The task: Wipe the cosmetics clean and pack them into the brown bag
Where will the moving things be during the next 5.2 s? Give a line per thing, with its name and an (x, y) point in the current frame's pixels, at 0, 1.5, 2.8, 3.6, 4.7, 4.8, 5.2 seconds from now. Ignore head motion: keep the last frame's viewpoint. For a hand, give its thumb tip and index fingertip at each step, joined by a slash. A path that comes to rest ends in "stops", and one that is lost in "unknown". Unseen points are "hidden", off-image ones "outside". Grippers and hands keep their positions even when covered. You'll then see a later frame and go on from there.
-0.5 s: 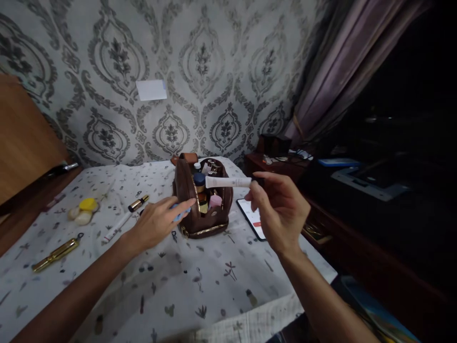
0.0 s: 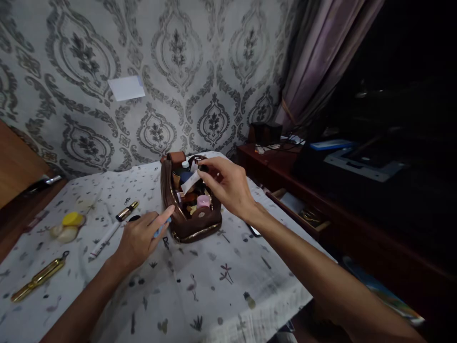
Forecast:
blue cloth: (160, 229) (163, 229) (164, 230) (161, 231) (161, 235) (154, 237) (125, 211)
white cosmetic tube: (191, 181) (182, 196) (184, 180) (181, 195) hidden hidden hidden
left hand: (165, 223)/(174, 206) (167, 225)/(173, 206) (168, 225)/(173, 211) (167, 225)/(173, 212) (160, 235)/(166, 216) (151, 235)/(157, 222) (126, 213)/(124, 212)
right hand: (199, 172)/(196, 167) (186, 191)/(183, 191) (185, 170)/(183, 167) (183, 193)/(181, 193) (164, 231)/(178, 241) (157, 246)/(170, 252) (131, 248)/(133, 253)

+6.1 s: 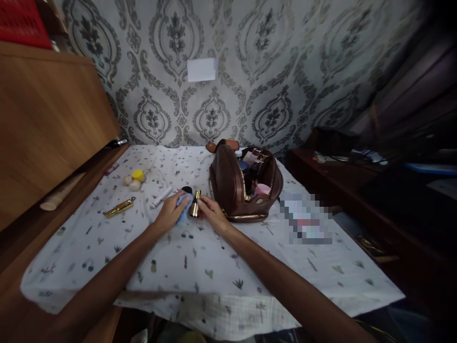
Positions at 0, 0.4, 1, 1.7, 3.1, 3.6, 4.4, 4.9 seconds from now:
left hand: (188, 196)/(190, 199) (187, 199)/(187, 203) (189, 199)/(187, 204) (188, 200)/(191, 199) (171, 183)/(177, 179) (191, 204)/(193, 195) (187, 196)/(185, 202) (189, 203)/(189, 199)
right hand: (195, 200)/(193, 205) (188, 209)/(190, 214) (189, 216)/(194, 210) (193, 212)/(195, 208) (199, 199)/(198, 206) (197, 200)/(197, 210) (193, 207)/(196, 204) (198, 200)/(196, 207)

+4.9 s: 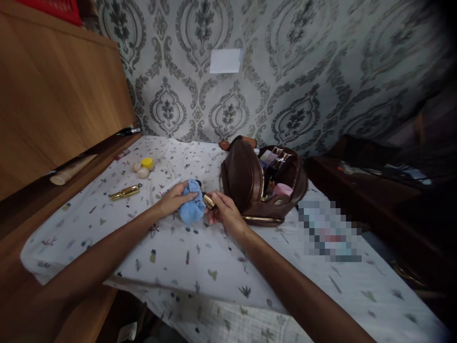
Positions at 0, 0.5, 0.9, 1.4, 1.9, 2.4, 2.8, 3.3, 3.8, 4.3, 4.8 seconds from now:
blue cloth: (191, 204) (190, 199) (190, 199) (191, 205) (191, 206) (192, 201) (197, 199) (190, 192) (224, 194) (247, 194) (251, 192)
gold and black cosmetic bottle: (207, 200) (202, 201) (202, 199) (202, 202) (201, 207) (207, 200) (212, 197) (210, 193) (262, 192) (310, 172) (275, 176)
left hand: (200, 194)/(199, 191) (194, 184)/(190, 196) (195, 185)/(194, 195) (202, 199)/(199, 200) (202, 196)/(198, 204) (201, 194)/(203, 187) (206, 211)/(209, 193) (203, 198)/(196, 193) (238, 184)/(227, 194) (237, 193)/(259, 184) (244, 191)/(259, 186)
right hand: (210, 192)/(206, 200) (199, 204)/(200, 209) (197, 207)/(200, 213) (195, 212)/(195, 210) (200, 207)/(200, 192) (209, 195)/(212, 194) (213, 191)/(219, 192) (213, 192)/(212, 189) (268, 199)/(261, 189) (318, 172)/(308, 166) (274, 181)/(270, 181)

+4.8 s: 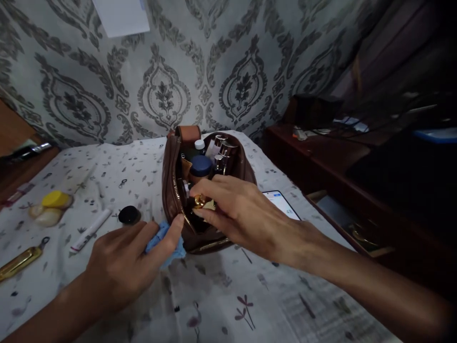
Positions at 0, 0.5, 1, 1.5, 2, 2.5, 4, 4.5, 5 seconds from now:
blue cloth: (166, 241) (166, 241) (165, 241) (166, 249) (120, 211) (118, 221) (110, 240) (99, 232) (104, 235)
gold and black cosmetic bottle: (199, 200) (192, 204) (192, 198) (188, 193) hidden hidden hidden hidden hidden
small black-lidded jar: (129, 215) (129, 215) (129, 215) (129, 215) (129, 215) (129, 226) (117, 243) (123, 241) (121, 241)
left hand: (155, 242)/(181, 222) (156, 243)/(180, 221) (152, 246)/(180, 221) (145, 251)/(180, 228) (119, 220)/(125, 200) (122, 225)/(123, 214) (114, 239)/(123, 231) (102, 224)/(116, 226) (108, 218)/(120, 215)
right hand: (200, 207)/(196, 207) (198, 206)/(196, 209) (199, 204)/(197, 207) (197, 204)/(207, 220) (123, 292)/(129, 295) (121, 242)/(125, 216) (99, 247)/(123, 241) (96, 262)/(118, 230) (103, 261)/(113, 229)

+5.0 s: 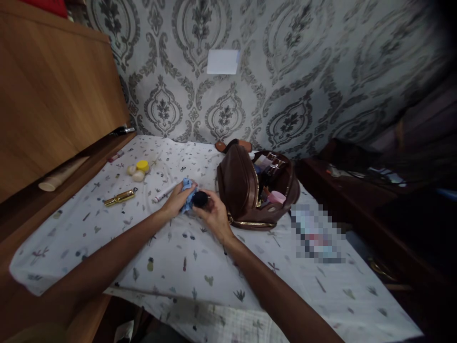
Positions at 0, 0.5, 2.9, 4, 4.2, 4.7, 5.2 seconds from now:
blue cloth: (188, 194) (188, 200) (196, 196) stops
small black-lidded jar: (201, 200) (200, 200) (215, 192) (208, 196) (209, 194) (206, 193) (210, 200)
left hand: (198, 183)/(196, 186) (201, 185)/(200, 190) (210, 176)/(204, 191) (210, 187)/(211, 189) (208, 186)/(206, 188) (210, 193)/(212, 188) (208, 190)/(208, 189)
right hand: (192, 207)/(197, 192) (193, 206)/(197, 187) (208, 198)/(215, 181) (212, 191)/(212, 190) (207, 196)/(210, 194) (211, 192)/(209, 195) (199, 203)/(206, 192)

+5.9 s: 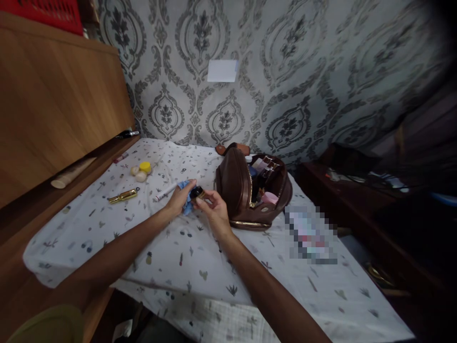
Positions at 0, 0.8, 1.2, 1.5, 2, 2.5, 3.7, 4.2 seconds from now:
blue cloth: (186, 196) (233, 174) (248, 191) (245, 194) (243, 195) (242, 195) (242, 194) (188, 195)
small black-lidded jar: (197, 193) (278, 175) (277, 169) (264, 176) (251, 180) (251, 183) (260, 186) (260, 186)
left hand: (198, 180)/(192, 188) (250, 169)/(248, 176) (250, 190)/(255, 186) (247, 193)/(248, 190) (245, 194)/(247, 190) (244, 193)/(246, 191) (247, 189)/(261, 184) (190, 191)/(198, 186)
right hand: (196, 199)/(202, 193) (263, 185)/(273, 165) (271, 176)/(272, 163) (262, 183)/(258, 172) (260, 183)/(252, 177) (260, 184)/(254, 180) (279, 187)/(276, 195) (267, 215)/(261, 214)

